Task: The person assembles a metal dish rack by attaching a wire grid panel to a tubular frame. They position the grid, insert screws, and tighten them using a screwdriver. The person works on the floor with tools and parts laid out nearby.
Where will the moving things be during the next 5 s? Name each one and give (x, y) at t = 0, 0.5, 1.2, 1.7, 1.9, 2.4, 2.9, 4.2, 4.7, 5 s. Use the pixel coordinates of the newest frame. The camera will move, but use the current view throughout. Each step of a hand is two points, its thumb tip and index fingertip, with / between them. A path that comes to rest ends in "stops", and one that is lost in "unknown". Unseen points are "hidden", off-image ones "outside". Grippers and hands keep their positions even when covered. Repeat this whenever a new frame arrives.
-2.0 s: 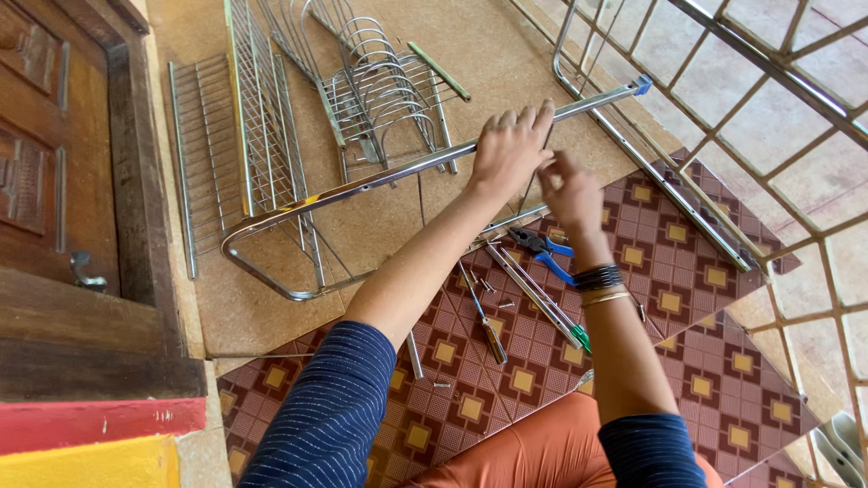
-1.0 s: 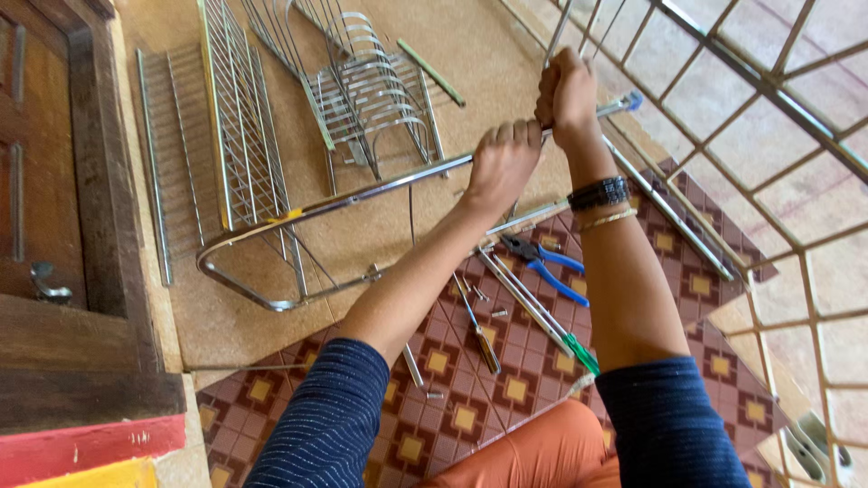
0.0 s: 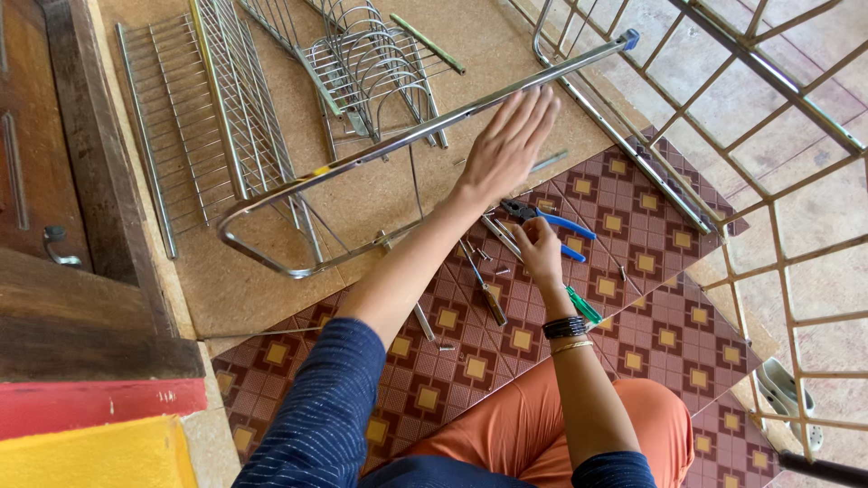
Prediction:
short metal tube: (418, 312) (418, 312) (409, 287) (424, 288) (428, 286) (438, 285) (438, 285) (472, 265) (494, 261) (495, 262)
brown-handled screwdriver: (484, 287) (478, 270) (488, 259) (486, 258) (487, 258) (493, 260) (496, 259) (523, 284) stops
left hand: (533, 127)/(552, 97) (414, 256)/(405, 239) (413, 275)/(405, 284) (427, 284)/(417, 286) (431, 289)/(423, 290) (370, 244)/(371, 225) (367, 245)/(358, 237) (310, 208)/(320, 210) (309, 210)/(316, 209) (335, 232)/(332, 231)
right hand: (515, 227)/(523, 233) (477, 267)/(494, 262) (483, 267)/(491, 267) (482, 267)/(491, 269) (483, 265)/(491, 268) (487, 266)/(495, 269) (490, 269)/(500, 264) (479, 288)/(483, 278) (494, 277)/(504, 272) (491, 276)/(500, 264)

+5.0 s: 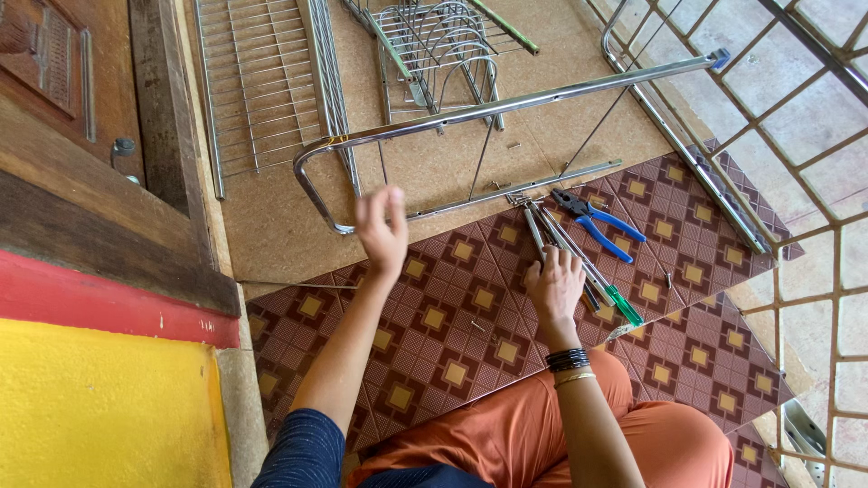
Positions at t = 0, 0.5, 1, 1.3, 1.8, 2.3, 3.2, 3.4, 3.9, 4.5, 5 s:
short metal tube: (541, 251) (549, 270) stops
wire rack with curved loops and side bars: (437, 49) (437, 49) (437, 49) (437, 49) (437, 49) (437, 49) (437, 49) (437, 49) (438, 40) (452, 39) (504, 42)
left hand: (401, 191)/(397, 189) (435, 212)/(430, 202) (432, 215)/(432, 208) (431, 215)/(430, 208) (435, 215)/(438, 207) (342, 236)/(356, 256) (294, 147)/(266, 138) (331, 168)/(325, 160) (341, 177)/(342, 153) (341, 170)/(344, 158) (349, 180)/(349, 159)
right hand: (538, 263)/(549, 252) (503, 256)/(506, 247) (504, 254)/(509, 245) (502, 257)/(509, 247) (505, 258)/(509, 252) (494, 256)/(500, 248) (407, 228)/(411, 213) (414, 207)/(414, 195) (408, 104)/(436, 99) (433, 104)/(439, 99) (472, 91)/(480, 86)

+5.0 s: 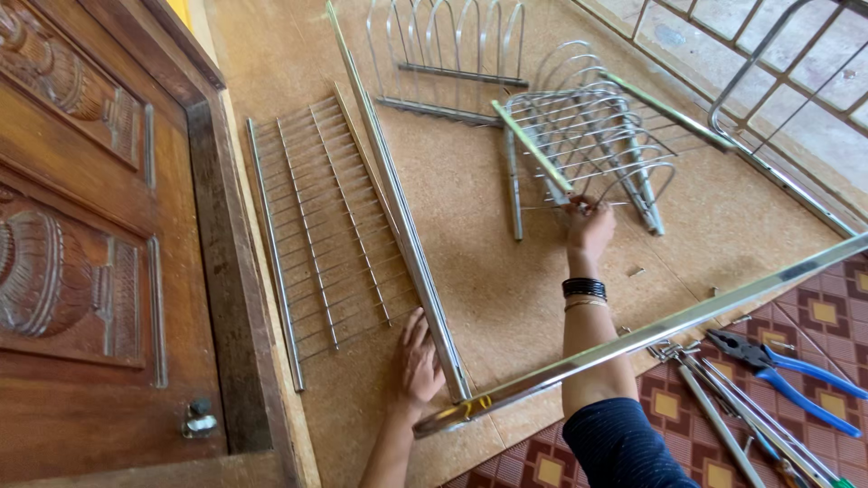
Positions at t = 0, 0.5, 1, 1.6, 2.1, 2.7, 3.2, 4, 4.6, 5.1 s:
flat wire grid panel: (332, 228) (332, 228) (332, 228) (332, 228) (320, 212) (283, 178) (325, 198) (332, 203) (512, 99) (601, 88)
wire rack with curved loops and side bars: (594, 142) (671, 123) stops
left hand: (446, 350)/(441, 325) (449, 345)/(448, 316) (446, 336)/(443, 316) (346, 311)/(300, 322) (336, 301)/(308, 309) (233, 240)/(224, 253) (303, 296)/(304, 313) (353, 361)/(358, 372) (524, 273)/(504, 279) (617, 213)/(593, 180)
right hand: (567, 207)/(576, 200) (565, 184)/(577, 177) (556, 205)/(566, 184) (480, 356)/(477, 343) (486, 349)/(489, 342) (488, 354)/(490, 339) outside (320, 324)/(400, 230) (769, 308)/(802, 302) (826, 95)/(827, 125)

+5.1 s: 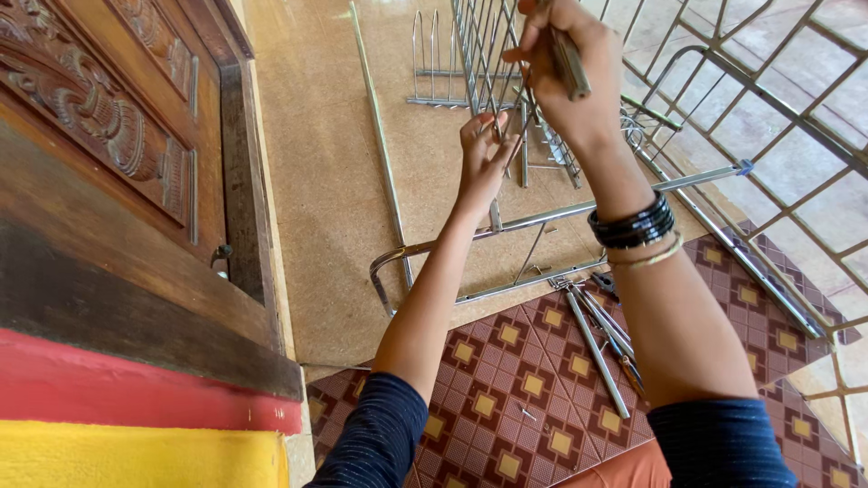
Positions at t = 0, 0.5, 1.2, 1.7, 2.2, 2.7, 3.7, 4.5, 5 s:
flat wire grid panel: (499, 54) (452, 82) (439, 115) (439, 146) (449, 166) (438, 146) (448, 163) (433, 168) (435, 180)
U-shaped tubular frame: (556, 214) (556, 214) (556, 214) (556, 214) (556, 214) (556, 214) (556, 214) (556, 214) (521, 218)
left hand: (514, 141)/(506, 125) (493, 181)/(471, 166) (474, 203)/(466, 204) (459, 154)/(453, 168) (448, 163)/(444, 171) (460, 160)/(455, 169) (472, 210)/(465, 222) (450, 173)/(427, 159) (457, 193)/(428, 168)
right hand: (538, 35)/(531, 43) (494, 118)/(488, 121) (479, 170)/(474, 169) (481, 199)/(456, 173) (470, 211)/(461, 207) (485, 207)/(472, 208) (479, 207)/(474, 204) (450, 220)/(441, 213) (506, 231)/(501, 220)

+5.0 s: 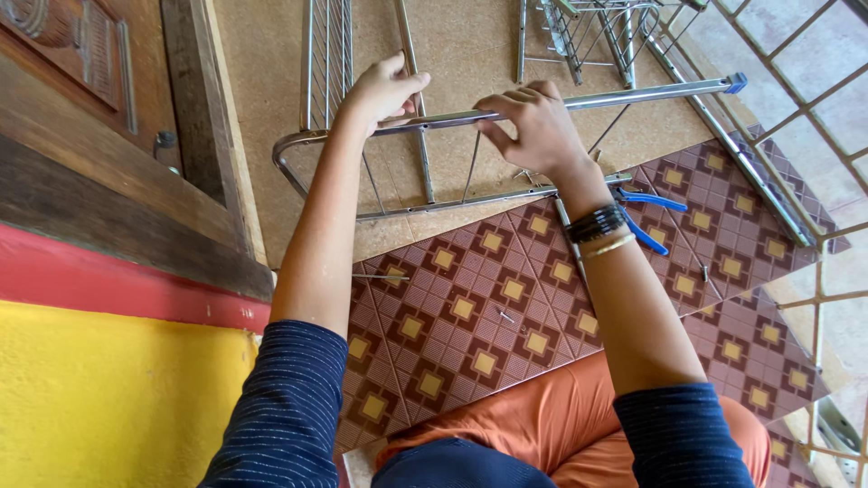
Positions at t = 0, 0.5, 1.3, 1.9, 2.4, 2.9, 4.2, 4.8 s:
flat wire grid panel: (412, 75) (417, 76) (412, 58) (412, 70) (412, 72) (409, 70) (395, 15) (393, 15)
left hand: (433, 83)/(403, 57) (429, 93)/(414, 84) (428, 90)/(420, 60) (431, 89)/(419, 51) (432, 86)/(420, 79) (433, 82)/(423, 58) (433, 90)/(421, 65) (431, 91)/(411, 48)
right hand: (481, 120)/(476, 108) (506, 113)/(502, 103) (502, 114)/(501, 106) (502, 112)/(502, 105) (503, 111)/(503, 104) (501, 110)/(501, 103) (416, 63)/(415, 63) (414, 66)/(416, 62)

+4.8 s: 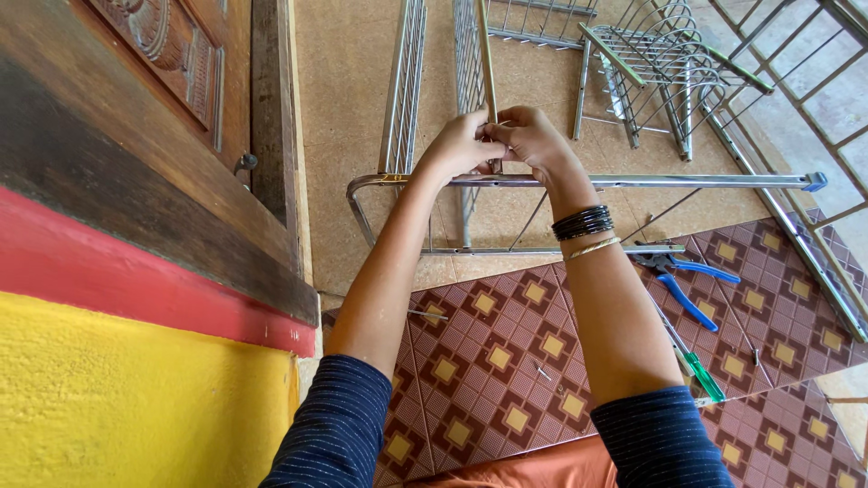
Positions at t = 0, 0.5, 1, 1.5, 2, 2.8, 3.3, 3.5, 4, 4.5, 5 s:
flat wire grid panel: (475, 79) (476, 78) (475, 77) (480, 98) (485, 116) (487, 118) (484, 129) (484, 106) (491, 89) (481, 82) (478, 80)
small metal screw: hidden hidden hidden hidden hidden hidden hidden hidden (558, 256) (508, 193) (509, 195)
left hand: (503, 151)/(485, 107) (505, 151)/(487, 105) (502, 160)/(494, 122) (512, 162)/(491, 96) (506, 149)/(500, 92) (501, 152)/(507, 115) (502, 149)/(509, 128) (508, 150)/(515, 133) (520, 156)/(519, 152) (506, 154)/(507, 141) (504, 150)/(508, 130)
right hand: (489, 127)/(490, 122) (490, 129)/(490, 124) (491, 132)/(496, 126) (541, 193)/(541, 188) (512, 280)/(515, 275) (481, 258)/(486, 248) (575, 235)/(571, 219) (575, 236)/(567, 233) (560, 249)/(571, 242) (507, 208)/(511, 199) (510, 210)/(513, 203)

